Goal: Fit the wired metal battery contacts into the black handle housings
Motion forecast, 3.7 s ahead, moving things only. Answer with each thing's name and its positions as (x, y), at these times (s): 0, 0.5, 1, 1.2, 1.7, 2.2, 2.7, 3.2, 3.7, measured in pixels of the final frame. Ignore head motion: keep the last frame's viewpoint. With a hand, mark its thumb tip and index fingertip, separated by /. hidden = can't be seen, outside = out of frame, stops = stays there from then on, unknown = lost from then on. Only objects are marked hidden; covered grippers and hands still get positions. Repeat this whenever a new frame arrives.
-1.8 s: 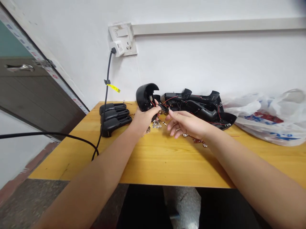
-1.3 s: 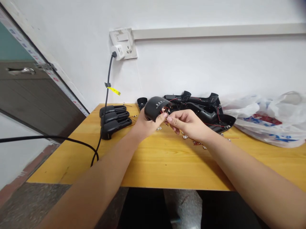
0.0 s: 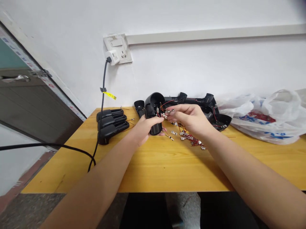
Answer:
black handle housing: (154, 113) (159, 115) (159, 116) (160, 115) (168, 118) (171, 118) (149, 110) (141, 110) (149, 115)
wired metal battery contact: (168, 113) (176, 109) (172, 111) (170, 116) (170, 117) (169, 119) (168, 120) (171, 119) (180, 128)
left hand: (166, 118)/(164, 117) (168, 123)/(167, 123) (165, 128)/(169, 122) (162, 123)/(168, 123) (175, 130)/(166, 121) (177, 131)/(167, 120) (156, 105)/(153, 107) (137, 100)/(145, 111) (147, 108)/(157, 110)
right hand: (169, 115)/(167, 111) (172, 112)/(171, 112) (169, 114)/(168, 113) (165, 119)/(168, 117) (176, 120)/(177, 121) (173, 122)/(175, 124) (167, 120)/(171, 123) (173, 120)/(172, 123) (184, 137)/(184, 139)

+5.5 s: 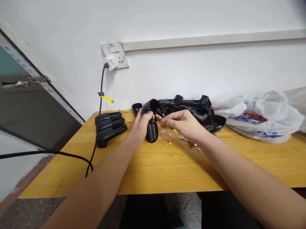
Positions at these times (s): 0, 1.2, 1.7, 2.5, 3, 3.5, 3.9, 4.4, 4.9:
black handle housing: (152, 120) (153, 114) (154, 112) (158, 114) (159, 115) (161, 118) (160, 119) (159, 120) (158, 121)
wired metal battery contact: (160, 119) (164, 112) (169, 110) (165, 116) (165, 118) (166, 119) (164, 122) (163, 116) (161, 117)
left hand: (153, 111)/(154, 110) (152, 108)/(164, 116) (156, 115)/(162, 111) (159, 123)/(163, 119) (162, 125)/(164, 119) (164, 129)/(167, 114) (165, 126)/(165, 118) (162, 116)/(161, 122) (162, 115)/(161, 122)
right hand: (161, 121)/(161, 125) (163, 115)/(163, 118) (167, 112)/(169, 116) (165, 119)/(170, 127) (167, 121)/(171, 128) (167, 121)/(173, 129) (165, 124)/(171, 132) (163, 113)/(170, 123) (160, 116)/(164, 123)

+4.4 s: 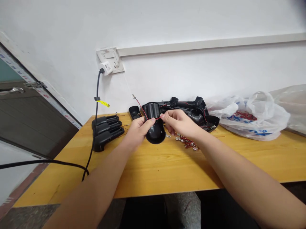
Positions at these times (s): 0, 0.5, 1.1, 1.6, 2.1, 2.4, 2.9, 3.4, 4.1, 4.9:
black handle housing: (154, 123) (152, 124) (153, 127) (152, 128) (153, 128) (150, 123) (153, 126) (149, 124) (150, 126) (112, 112)
wired metal battery contact: (158, 118) (156, 119) (157, 121) (156, 123) (157, 125) hidden hidden hidden hidden hidden
left hand: (157, 119)/(157, 124) (157, 118)/(157, 125) (158, 120)/(157, 127) (158, 123)/(156, 130) (157, 123)/(155, 118) unknown
right hand: (158, 116)/(166, 125) (155, 119)/(159, 125) (157, 122)/(164, 132) (157, 124)/(164, 133) (157, 125)/(161, 131) (161, 128)/(155, 115) (161, 129)/(156, 117) (156, 130)/(159, 123) (160, 124)/(164, 128) (167, 125)/(155, 119)

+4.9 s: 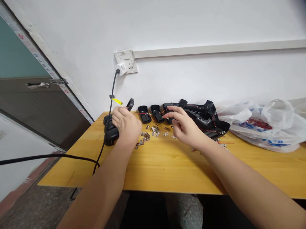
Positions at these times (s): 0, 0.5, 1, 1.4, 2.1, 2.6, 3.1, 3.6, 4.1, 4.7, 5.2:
black handle housing: (125, 109) (116, 120) (115, 120) (123, 121) stops
black handle housing: (144, 114) (144, 114) (144, 114) (144, 114) (146, 114) (147, 113) (146, 115) (160, 127) (168, 137) (171, 140) (173, 142)
small metal battery contact: hidden hidden hidden hidden hidden hidden (164, 130) (176, 108) (166, 121) (166, 123) (167, 124)
left hand: (132, 120)/(128, 109) (135, 125)/(126, 115) (136, 124)/(121, 114) (147, 125)/(144, 112) (149, 125)/(149, 119) (148, 125)/(151, 119) (146, 111)/(146, 107) (155, 112)/(156, 111) (166, 119)/(167, 125) (167, 122)/(167, 129) (168, 123)/(169, 129)
right hand: (176, 126)/(164, 119) (169, 127)/(164, 121) (169, 126)/(166, 122) (178, 124)/(169, 118) (173, 126)/(170, 121) (168, 135)/(164, 132) (166, 131)/(165, 134) (177, 110)/(177, 106) (170, 122)/(166, 123) (170, 124)/(167, 125) (168, 128)/(168, 130)

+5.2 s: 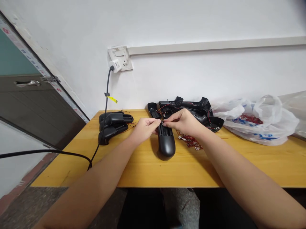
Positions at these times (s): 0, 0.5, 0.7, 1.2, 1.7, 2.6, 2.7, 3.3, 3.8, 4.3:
black handle housing: (166, 138) (166, 141) (165, 140) (161, 141) (162, 143) (150, 129) (147, 130) (152, 140) (152, 133) (152, 132)
wired metal battery contact: hidden hidden hidden hidden hidden (172, 126) (173, 126) (172, 124) (164, 117) (161, 124)
left hand: (163, 120)/(165, 127) (164, 123)/(165, 129) (164, 123)/(165, 128) (161, 124)/(161, 131) (161, 126)/(156, 133) (150, 113)/(152, 117) (151, 114)/(153, 118) (166, 127)/(163, 126) (149, 117)/(161, 115) (161, 122)/(157, 116)
right hand: (164, 125)/(164, 128) (165, 127)/(166, 127) (164, 125)/(164, 127) (165, 124)/(166, 128) (165, 128)/(166, 130) (174, 125)/(176, 128) (177, 130)/(179, 132) (175, 126)/(176, 129) (165, 119)/(168, 123) (162, 127)/(164, 131)

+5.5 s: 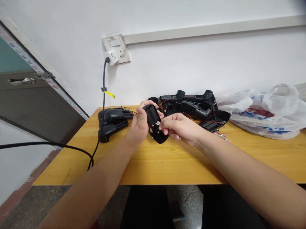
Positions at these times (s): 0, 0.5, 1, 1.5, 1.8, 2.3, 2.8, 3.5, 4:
black handle housing: (155, 123) (158, 126) (159, 115) (158, 116) (159, 117) (159, 122) (158, 125) (158, 121) (160, 123)
wired metal battery contact: (158, 123) (160, 126) (164, 116) (160, 113) (161, 115) (163, 123) (163, 126) (161, 122) (161, 122)
left hand: (140, 106)/(156, 107) (149, 111)/(163, 112) (166, 118)/(164, 115) (160, 111)/(162, 111) (160, 113)/(163, 112) (159, 124)/(160, 109) (159, 128)/(163, 112) (160, 121)/(159, 111) (160, 123)/(159, 115)
right hand: (160, 126)/(162, 131) (161, 128)/(165, 133) (163, 116)/(167, 123) (161, 112)/(163, 113) (162, 114)/(165, 116) (165, 123)/(164, 116) (167, 124)/(162, 115) (163, 122)/(168, 119) (159, 128)/(160, 122)

